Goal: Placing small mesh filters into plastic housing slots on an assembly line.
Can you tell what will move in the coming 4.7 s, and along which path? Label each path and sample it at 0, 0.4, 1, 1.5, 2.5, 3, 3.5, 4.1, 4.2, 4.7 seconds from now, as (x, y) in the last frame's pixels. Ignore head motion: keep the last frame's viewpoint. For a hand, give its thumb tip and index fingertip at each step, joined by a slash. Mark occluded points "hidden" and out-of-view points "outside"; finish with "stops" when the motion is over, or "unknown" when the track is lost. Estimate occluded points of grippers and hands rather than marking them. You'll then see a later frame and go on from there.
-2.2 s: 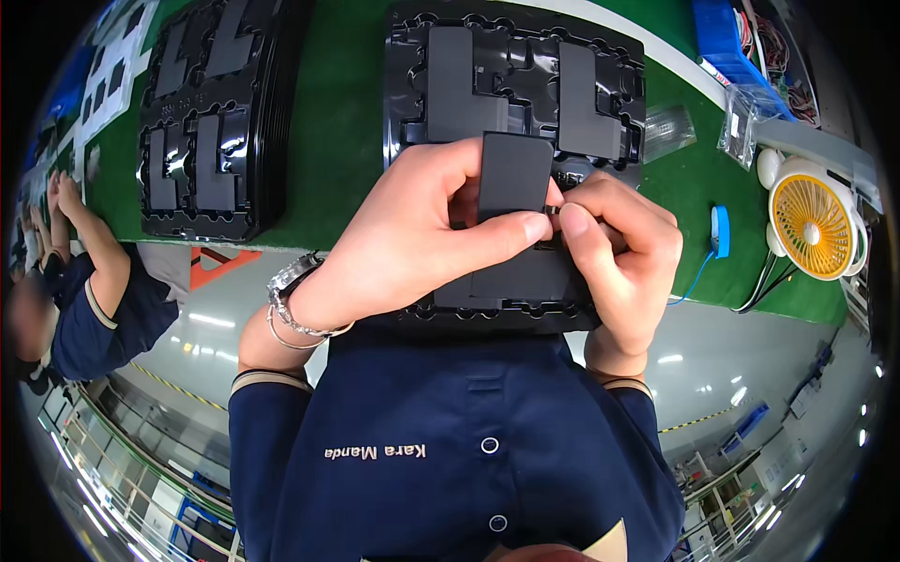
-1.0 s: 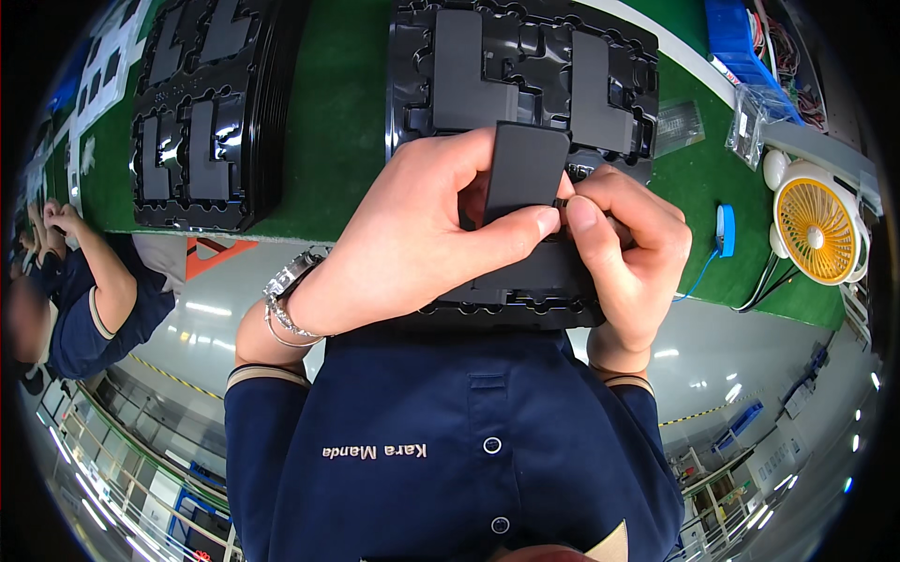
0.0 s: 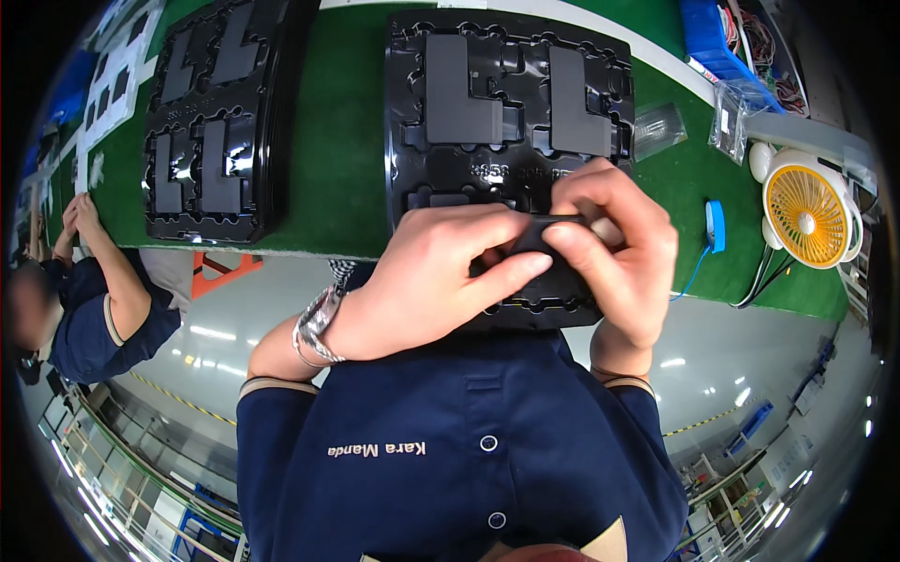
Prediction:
black L-shaped plastic housing: (541, 233) (575, 252) (577, 258) (278, 161) (213, 164) stops
black molded plastic tray: (509, 169) (509, 169) (517, 166) (234, 100) (212, 100) stops
clear sheet of small black mesh filters: (657, 129) (657, 129) (657, 129) (657, 129) (664, 121) (662, 43) (647, 46) (487, 143) (474, 160) hidden
left hand: (529, 263)/(528, 221) (429, 254)/(446, 206) (434, 264)/(385, 162) (139, 200)/(139, 162) (190, 142)/(176, 109) (477, 153)/(499, 99) (461, 159)/(486, 119) (474, 111)/(505, 107) (462, 125)/(485, 110) (435, 147)/(492, 96)
right hand: (547, 225)/(565, 200) (589, 214)/(596, 199) (622, 195)/(618, 190) (706, 193)/(697, 179) (672, 132)/(697, 132) (708, 110)/(712, 108) (628, 48)/(662, 50) (498, 206)/(513, 155) (495, 237)/(520, 150) (492, 166)/(501, 149)

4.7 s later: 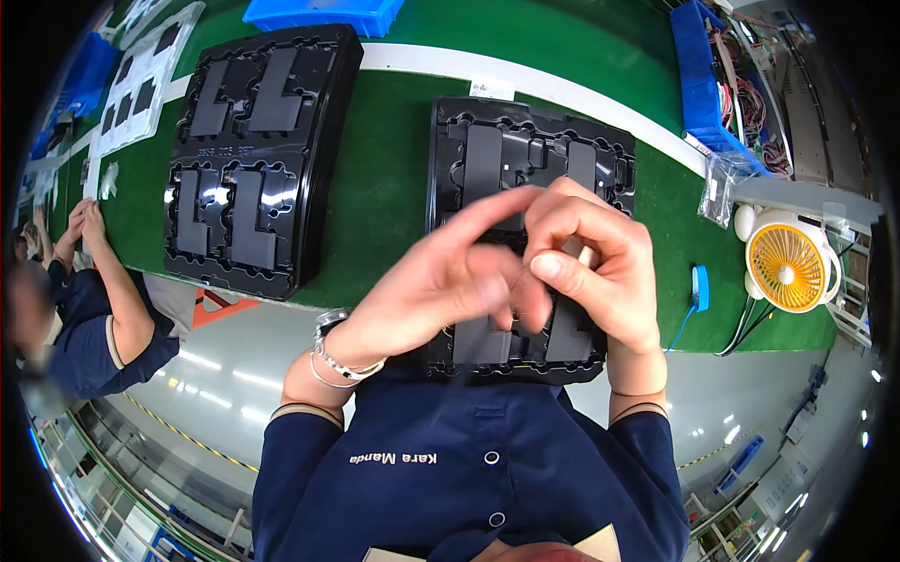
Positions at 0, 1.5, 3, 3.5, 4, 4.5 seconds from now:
clear sheet of small black mesh filters: hidden (471, 272) (468, 262) (467, 250) (471, 259) (476, 266)
left hand: (492, 259)/(523, 195) (490, 257)/(491, 248) (469, 266)/(472, 251) (485, 256)/(489, 246) (478, 266)/(483, 252) (470, 272)/(478, 255)
right hand: (526, 267)/(532, 250) (512, 252)/(526, 253) (500, 266)/(512, 265) (509, 253)/(518, 249) (509, 272)/(517, 270) (500, 275)/(511, 272)

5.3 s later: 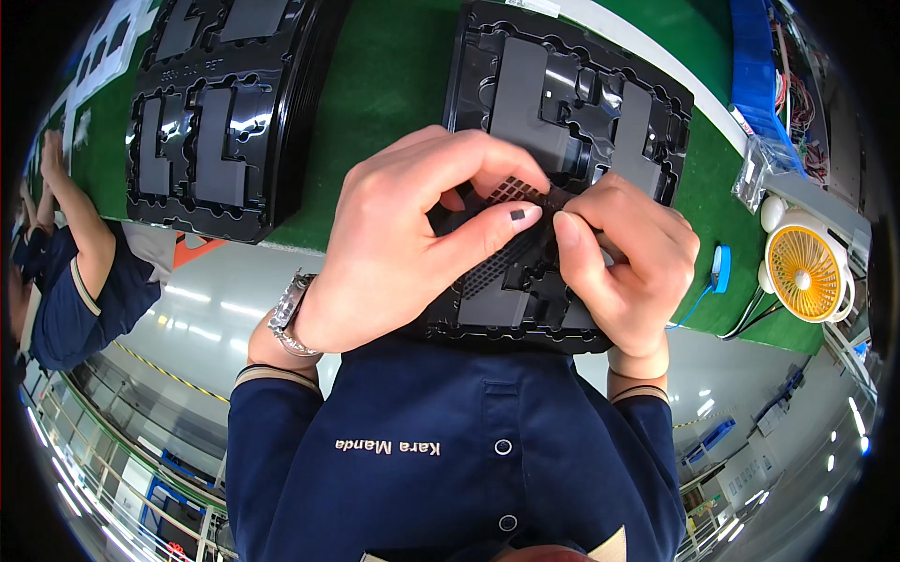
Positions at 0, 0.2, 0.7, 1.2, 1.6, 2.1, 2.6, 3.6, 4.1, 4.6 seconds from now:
clear sheet of small black mesh filters: (503, 242) (501, 205) (498, 209) (507, 247) (506, 251) (508, 252) (508, 253) (501, 255) stops
right hand: (550, 213)/(566, 221) (539, 222)/(554, 226) (535, 218)/(549, 221) (545, 207)/(560, 209) (547, 223)/(562, 230) (546, 212)/(559, 214) (548, 215)/(564, 217) (546, 205)/(557, 204) (544, 219)/(564, 230) (531, 224)/(549, 228)

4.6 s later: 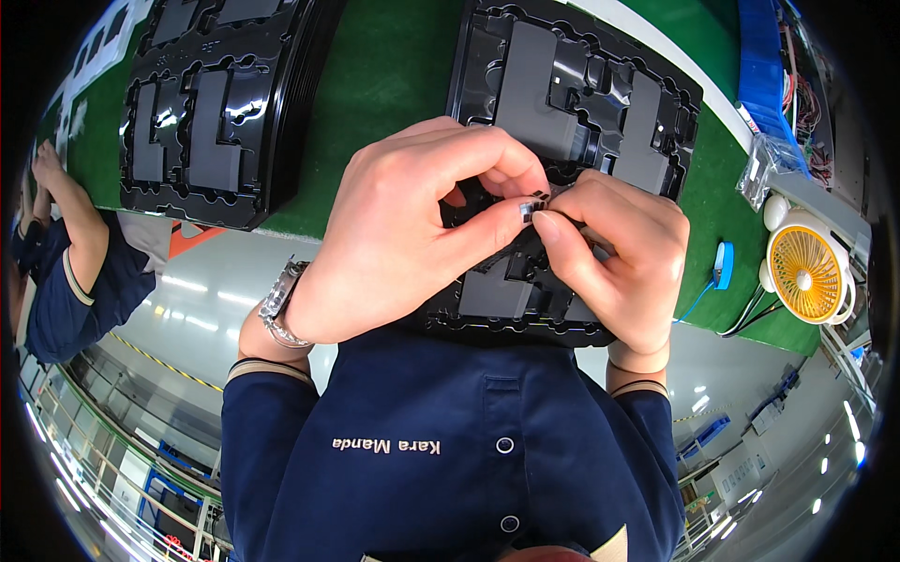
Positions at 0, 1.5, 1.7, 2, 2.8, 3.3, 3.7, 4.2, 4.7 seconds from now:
clear sheet of small black mesh filters: (506, 249) (510, 247) (510, 248) (509, 249) (510, 248) (509, 247) (512, 249) (537, 225) (523, 222)
left hand: (519, 207)/(521, 188) (525, 206)/(531, 188) (522, 206)/(529, 190) (521, 203)/(532, 187) (525, 201)/(534, 188) (519, 199)/(528, 186) (521, 202)/(529, 192) (513, 181)/(530, 172) (549, 232)/(553, 181)
right hand: (537, 213)/(556, 217) (553, 213)/(573, 223) (547, 211)/(567, 221) (542, 210)/(561, 214) (556, 198)/(576, 208) (551, 196)/(569, 204) (551, 205)/(574, 219) (605, 165)/(628, 171) (589, 186)/(604, 189)

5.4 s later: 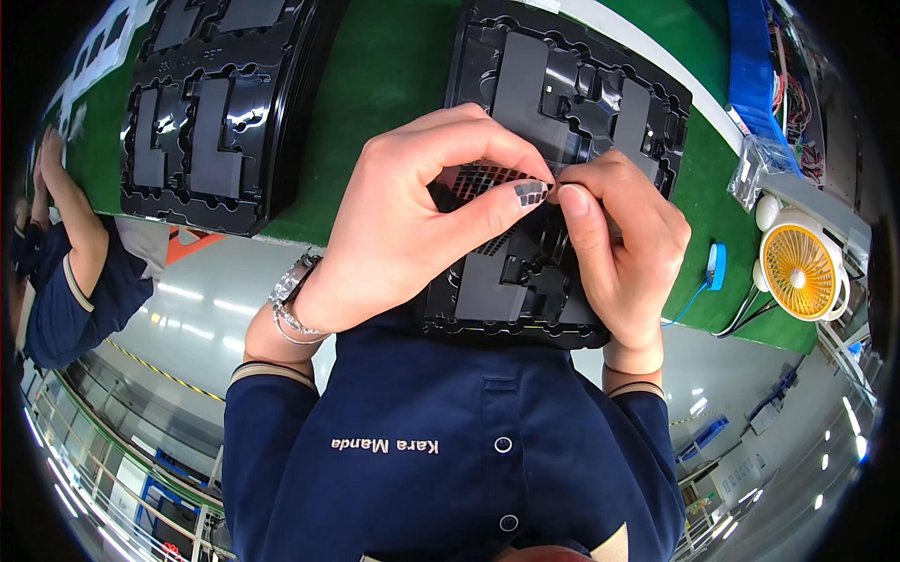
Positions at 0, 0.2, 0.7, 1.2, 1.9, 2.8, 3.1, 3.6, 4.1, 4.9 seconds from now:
clear sheet of small black mesh filters: (495, 197) (493, 193) (497, 231) (493, 192) (494, 199) (501, 206) (503, 196) (512, 234) (503, 239) (507, 224)
right hand: (552, 184)/(564, 185) (550, 187)/(565, 188) (556, 206)/(577, 213) (532, 213)/(552, 218) (549, 197)/(564, 198) (547, 197)/(561, 197) (559, 187)/(563, 195) (556, 199)/(571, 209) (539, 215)/(558, 220) (545, 193)/(558, 197)

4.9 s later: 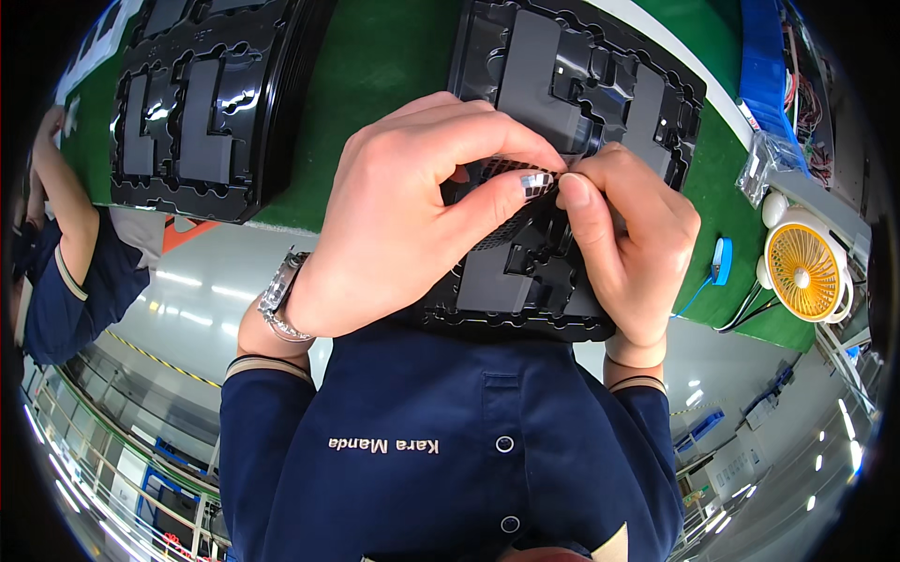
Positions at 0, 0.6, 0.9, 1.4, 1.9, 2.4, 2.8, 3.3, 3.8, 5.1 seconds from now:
clear sheet of small black mesh filters: (513, 211) (521, 225) (520, 222) (543, 224) (689, 199) (708, 164) stops
black L-shaped plastic housing: (533, 77) (533, 77) (533, 77) (533, 77) (547, 88) (556, 74) (542, 144) (541, 172) (542, 173) (524, 84)
left hand: (511, 184)/(528, 163) (537, 187)/(549, 162) (540, 187)/(546, 161) (553, 195)/(558, 172) (516, 73)/(556, 33) (543, 88)/(572, 50) (556, 162)/(564, 138) (538, 204)/(553, 175) (530, 204)/(546, 174) (511, 56)/outside
right hand: (555, 180)/(569, 184) (575, 178)/(593, 188) (567, 178)/(585, 189) (618, 190)/(633, 195) (738, 185)/(730, 199) (731, 191)/(717, 202) (628, 173)/(630, 173) (590, 191)/(583, 199) (587, 188)/(582, 197) (642, 153)/(637, 170)

